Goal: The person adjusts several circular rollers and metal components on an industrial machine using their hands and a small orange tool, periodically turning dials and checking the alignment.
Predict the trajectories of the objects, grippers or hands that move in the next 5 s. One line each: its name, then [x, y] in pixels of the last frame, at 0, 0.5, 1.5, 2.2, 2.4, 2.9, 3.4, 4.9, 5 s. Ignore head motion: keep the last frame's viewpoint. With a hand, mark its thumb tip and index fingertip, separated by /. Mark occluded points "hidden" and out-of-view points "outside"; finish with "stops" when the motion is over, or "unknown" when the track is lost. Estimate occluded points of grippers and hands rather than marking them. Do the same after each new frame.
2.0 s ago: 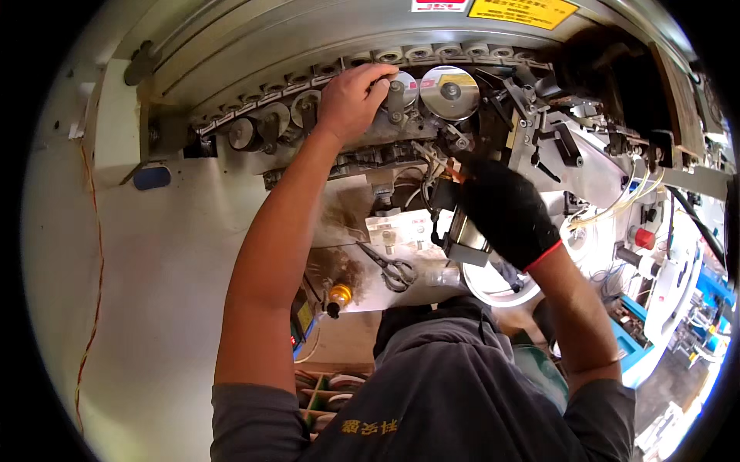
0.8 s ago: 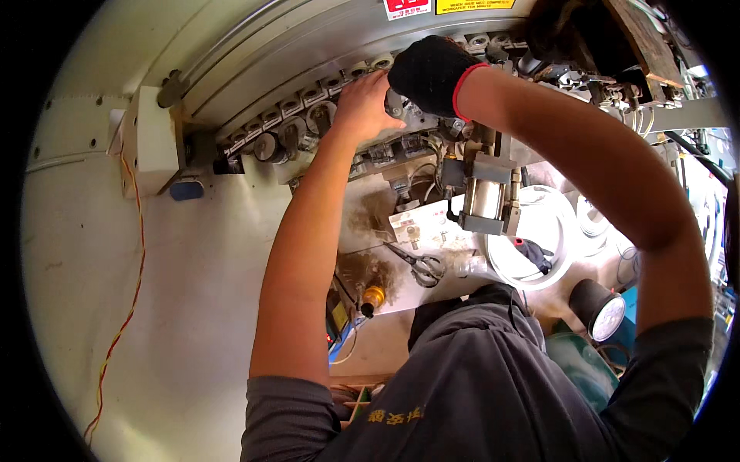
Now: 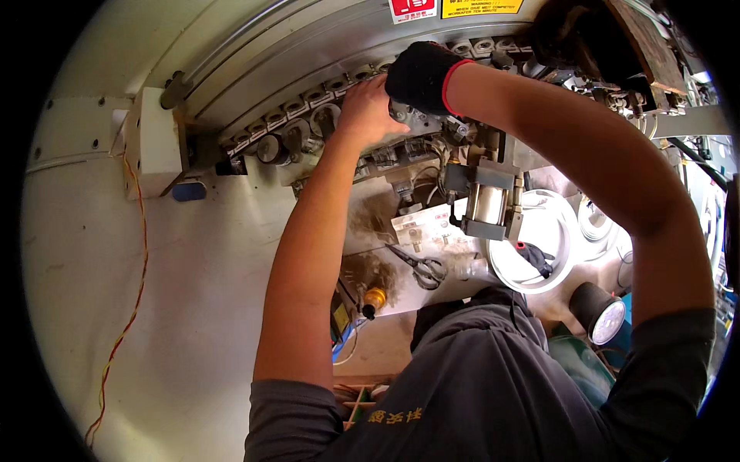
orange and black screwdriver: hidden hidden [451, 112] [502, 258] [507, 252] [506, 254] [506, 249] [547, 261] [543, 262]
left hand: [404, 122]/[399, 75] [405, 124]/[403, 76] [405, 116]/[392, 69] [405, 105]/[392, 91] [407, 105]/[390, 87] [413, 103]/[403, 84] [422, 104]/[416, 85] [364, 259]/[359, 265] [379, 264]/[372, 267]

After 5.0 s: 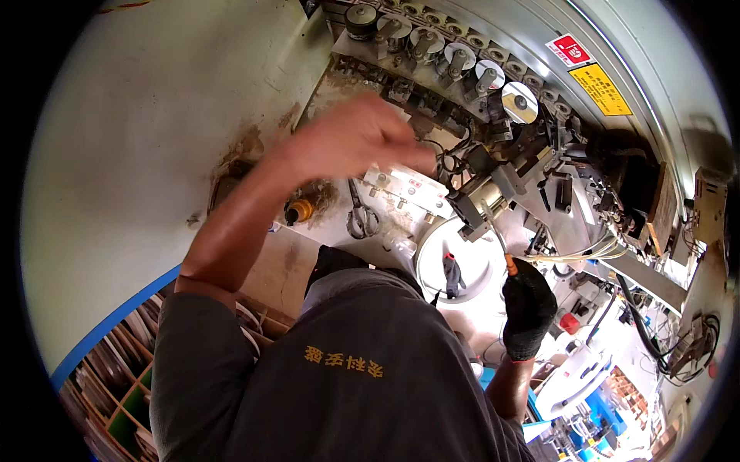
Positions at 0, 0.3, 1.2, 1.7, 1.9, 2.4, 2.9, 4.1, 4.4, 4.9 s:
left hand: [419, 158]/[404, 157] [464, 213]/[462, 208] [534, 142]/[518, 108] [531, 144]/[514, 106] [483, 154]/[485, 126] [495, 152]/[496, 119] [505, 155]/[510, 146] [505, 155]/[504, 143] [503, 153]/[501, 144] [498, 146]/[496, 141]
right hand: [504, 287]/[515, 264] [495, 277]/[508, 253] [534, 127]/[523, 102] [531, 132]/[510, 103] [528, 131]/[511, 102] [533, 128]/[515, 105] [526, 126]/[510, 105] [521, 133]/[503, 107] [508, 108]/[505, 105] [522, 104]/[520, 103]

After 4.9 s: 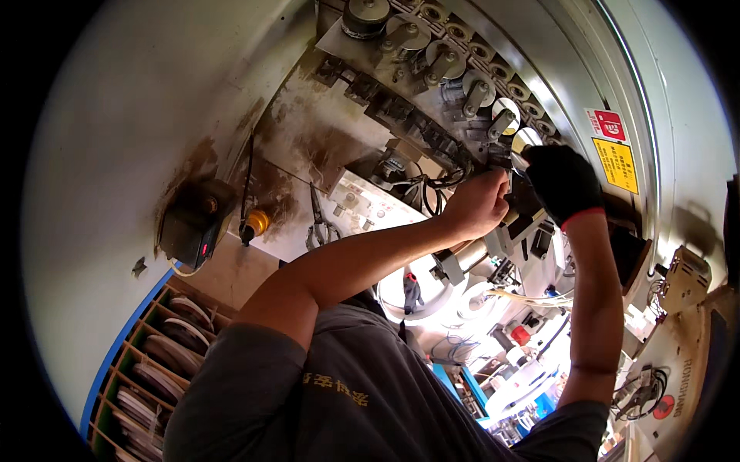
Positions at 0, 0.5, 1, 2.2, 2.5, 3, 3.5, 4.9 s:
orange and black screwdriver: hidden hidden hidden [519, 208] [532, 197] [529, 192] [529, 188] hidden
left hand: [497, 198]/[497, 194] [505, 202]/[505, 196] [505, 206]/[503, 200] [446, 152]/[452, 138] [453, 153]/[459, 137] [451, 148]/[463, 126] [445, 144]/[458, 130] [360, 231]/[369, 215]
right hand: [537, 162]/[533, 157] [520, 160]/[514, 150] [519, 176]/[515, 166] [531, 224]/[528, 210] [541, 216]/[541, 195] [536, 207]/[535, 189] [536, 204]/[535, 186] [506, 128]/[509, 129]

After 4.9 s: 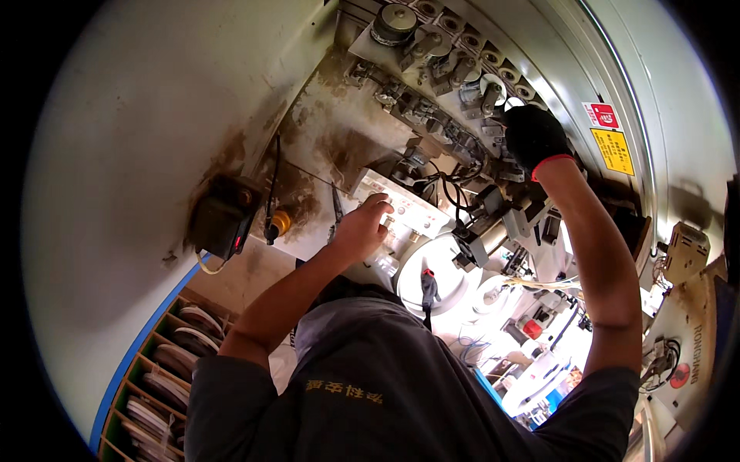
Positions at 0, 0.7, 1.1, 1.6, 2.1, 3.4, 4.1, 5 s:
orange and black screwdriver: hidden [505, 118] [479, 200] [440, 190] [464, 134] [466, 132] [466, 132] [479, 163]
small shiny roller on pivot arm: [493, 90] [493, 90] [493, 90] [493, 90] [511, 111] [496, 95] [494, 91] [518, 115]
left hand: [382, 225]/[389, 209] [383, 228]/[389, 213] [419, 205]/[431, 201] [445, 196]/[453, 191] [460, 137]/[465, 130] [461, 130]/[466, 125] [460, 128]/[464, 125] [497, 150]/[497, 144]
right hand: [510, 121]/[512, 122] [513, 118]/[520, 120] [495, 203]/[491, 188] [468, 221]/[469, 190] [500, 107]/[515, 94] [499, 108]/[509, 99] [498, 99]/[510, 89] [494, 264]/[484, 260]

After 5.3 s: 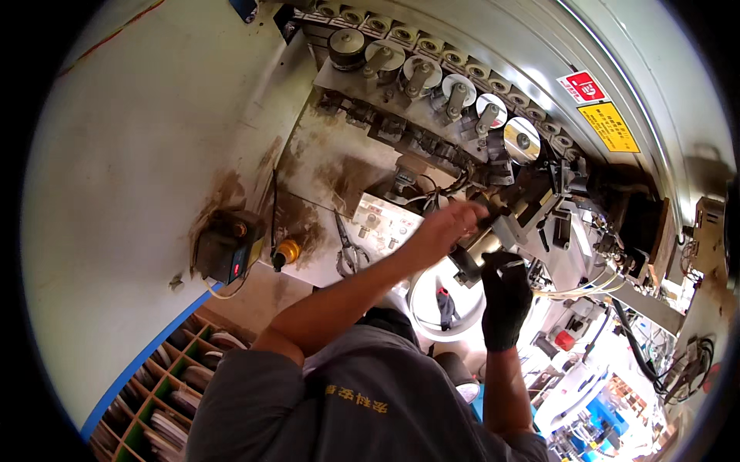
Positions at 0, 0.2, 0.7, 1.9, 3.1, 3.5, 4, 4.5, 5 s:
orange and black screwdriver: [462, 184] [466, 192] [483, 145] [490, 144] [409, 229] [401, 229] [518, 112] [504, 120] [493, 110]
left hand: [471, 220]/[482, 209] [486, 210]/[480, 212] [494, 154]/[494, 161] [494, 155]/[500, 153] [412, 238]/[424, 235] [409, 242]/[424, 234] [489, 59]/[489, 74] [515, 99]/[505, 95] [511, 97]/[503, 98]
right hand: [492, 265]/[490, 257] [507, 193]/[509, 170] [497, 120]/[496, 99] [494, 119]/[488, 96] [468, 104]/[480, 105] [482, 98]/[495, 86] [531, 136]/[528, 118] [518, 119]/[514, 111] [503, 112]/[502, 110]

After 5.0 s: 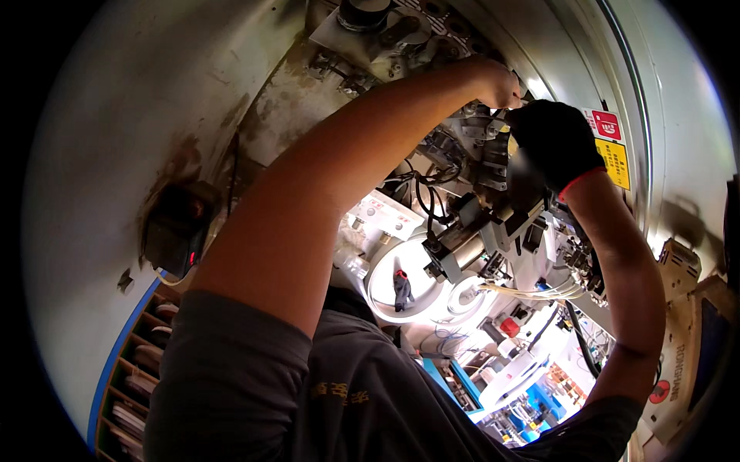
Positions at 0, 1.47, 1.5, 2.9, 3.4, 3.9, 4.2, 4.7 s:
orange and black screwdriver: [509, 115] hidden hidden [535, 184] [505, 153] [491, 133] [511, 146] [469, 264]
left hand: [520, 102]/[508, 99] [509, 96]/[511, 93] [506, 93]/[510, 93] [493, 89]/[504, 91] [505, 94]/[508, 95] [505, 92]/[520, 86] [444, 153]/[451, 153] [434, 140]/[435, 130]
right hand: [519, 121]/[517, 118] [521, 120]/[517, 111] [523, 117]/[518, 108] [548, 194]/[546, 177] [512, 162]/[509, 152] [499, 131]/[498, 128] [522, 138]/[525, 137] [467, 280]/[476, 265]

